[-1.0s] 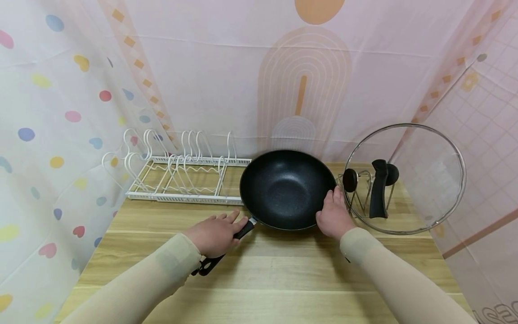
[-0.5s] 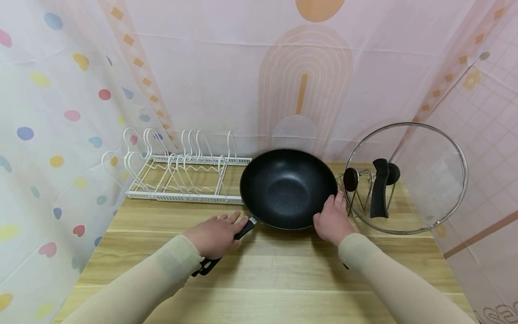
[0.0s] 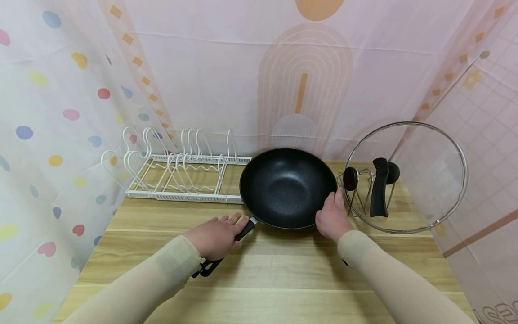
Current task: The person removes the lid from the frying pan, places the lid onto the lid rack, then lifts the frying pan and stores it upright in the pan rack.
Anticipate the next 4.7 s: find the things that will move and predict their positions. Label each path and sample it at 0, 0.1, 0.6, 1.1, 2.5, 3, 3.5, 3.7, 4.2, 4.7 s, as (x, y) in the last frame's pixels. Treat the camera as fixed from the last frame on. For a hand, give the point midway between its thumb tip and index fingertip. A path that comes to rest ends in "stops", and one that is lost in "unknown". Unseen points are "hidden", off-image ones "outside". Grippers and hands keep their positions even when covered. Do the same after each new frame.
left hand: (233, 230) (233, 230) (235, 232) (238, 235) (246, 239) unknown
right hand: (315, 201) (315, 200) (300, 205) stops

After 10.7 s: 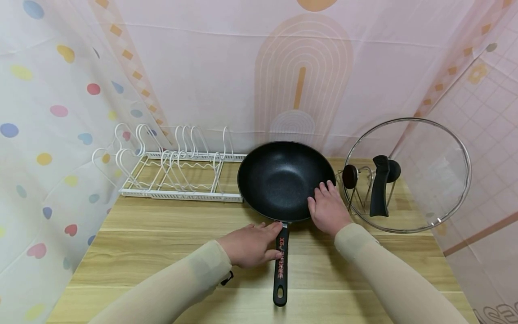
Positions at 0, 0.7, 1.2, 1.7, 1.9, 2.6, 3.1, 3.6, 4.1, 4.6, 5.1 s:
right hand: (300, 193) (303, 192) (304, 192) (297, 199) (293, 203) (285, 219) (279, 232) (277, 241) (272, 247) (266, 248) (263, 245)

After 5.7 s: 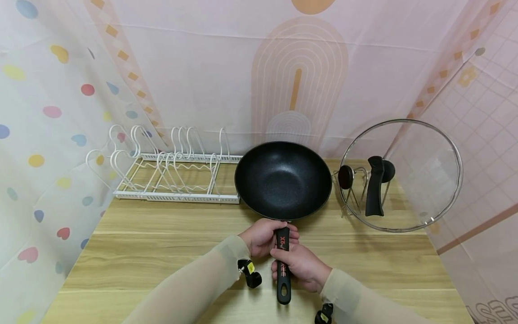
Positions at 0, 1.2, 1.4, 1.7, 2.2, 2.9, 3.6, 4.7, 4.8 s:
right hand: (258, 250) (254, 261) (253, 261) (251, 259) (252, 258) (251, 258) (251, 256) (253, 260) (253, 260)

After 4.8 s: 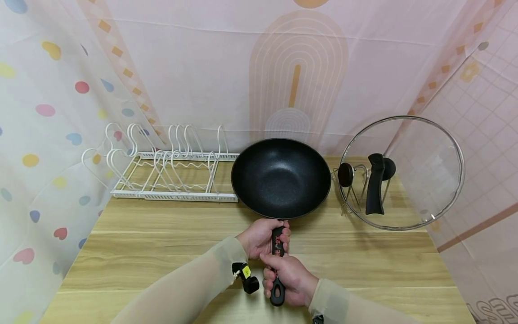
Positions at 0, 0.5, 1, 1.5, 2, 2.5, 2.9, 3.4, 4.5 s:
black frying pan with long handle: (281, 180) (279, 178) (279, 175) (278, 173) (278, 170) (277, 166) (277, 164) (277, 160) (274, 153)
left hand: (273, 224) (272, 223) (273, 221) (273, 220) (273, 219) (272, 215) (273, 213) (273, 211) (272, 207)

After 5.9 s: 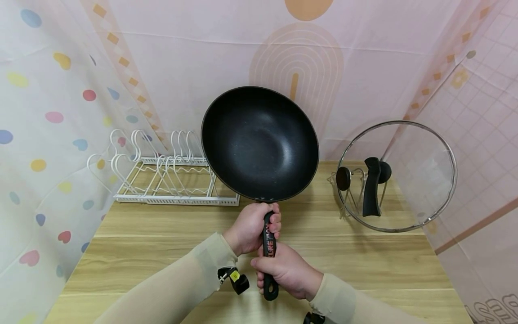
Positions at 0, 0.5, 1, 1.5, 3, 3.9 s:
black frying pan with long handle: (261, 148) (258, 145) (255, 144) (255, 141) (248, 135) (240, 129)
left hand: (265, 208) (263, 209) (261, 209) (260, 210) (252, 205) (247, 201)
right hand: (245, 263) (244, 265) (241, 264) (239, 262) (233, 250) (231, 247)

